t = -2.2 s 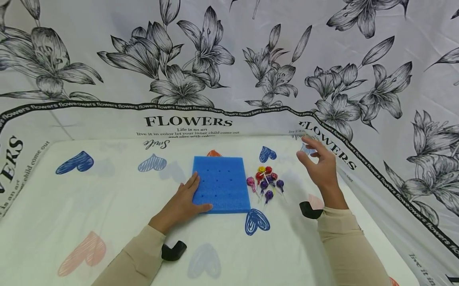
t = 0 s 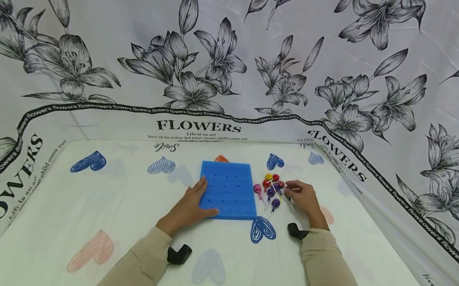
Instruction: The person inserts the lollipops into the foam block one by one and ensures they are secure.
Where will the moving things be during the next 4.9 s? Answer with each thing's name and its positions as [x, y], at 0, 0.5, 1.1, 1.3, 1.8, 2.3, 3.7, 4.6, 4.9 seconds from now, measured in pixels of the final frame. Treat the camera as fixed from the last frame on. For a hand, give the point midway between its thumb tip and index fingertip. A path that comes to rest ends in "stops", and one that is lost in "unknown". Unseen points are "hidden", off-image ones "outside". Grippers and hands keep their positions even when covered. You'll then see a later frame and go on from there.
dark purple-red lollipop: [286, 191] [286, 192] [293, 189] [296, 182] [301, 158] [295, 150] [246, 145] [222, 155] [220, 159]
right hand: [282, 187] [281, 191] [286, 185] [290, 177] [297, 157] [293, 149] [243, 143] [218, 154] [216, 158]

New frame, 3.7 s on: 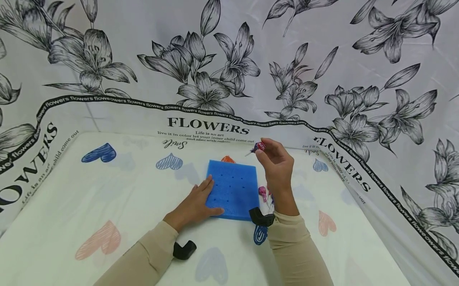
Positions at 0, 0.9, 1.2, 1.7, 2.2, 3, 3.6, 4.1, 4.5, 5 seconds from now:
dark purple-red lollipop: [259, 147] [233, 156] [230, 159] [226, 162] [225, 166] stops
right hand: [256, 145] [229, 154] [225, 158] [220, 162] [219, 166] [229, 157] [258, 156] [291, 161] [302, 164] [296, 171]

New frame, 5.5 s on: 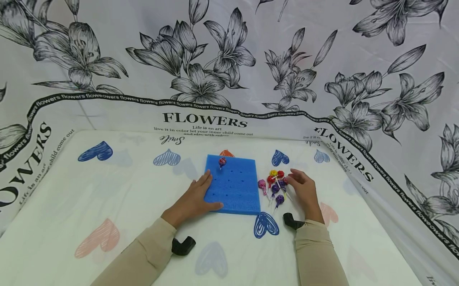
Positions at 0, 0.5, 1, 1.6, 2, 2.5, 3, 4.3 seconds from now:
pinkish-red lollipop with green stick: [285, 180] [287, 180] [303, 172] [330, 157] [337, 160] [325, 162] [298, 147] [250, 147]
right hand: [285, 173] [283, 176] [301, 166] [328, 156] [335, 159] [324, 162] [296, 145] [246, 147]

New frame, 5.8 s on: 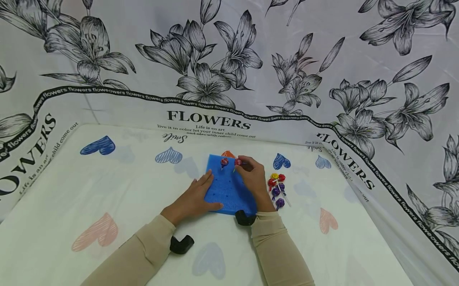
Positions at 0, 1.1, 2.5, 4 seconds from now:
right hand: [232, 162] [244, 150] [304, 152] [281, 171]

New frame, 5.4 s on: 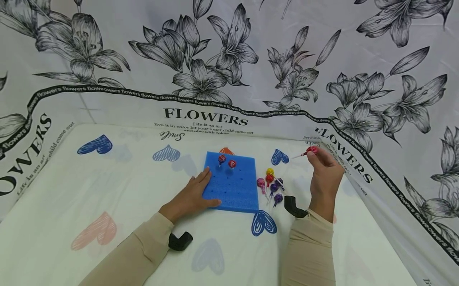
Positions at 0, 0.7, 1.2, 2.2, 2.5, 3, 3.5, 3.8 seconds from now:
bright red lollipop: [313, 150] [322, 144] [322, 143] [276, 140] [264, 143] [249, 152] [246, 156] [246, 158]
right hand: [309, 148] [320, 142] [321, 141] [273, 138] [260, 142] [245, 150] [241, 155] [240, 157]

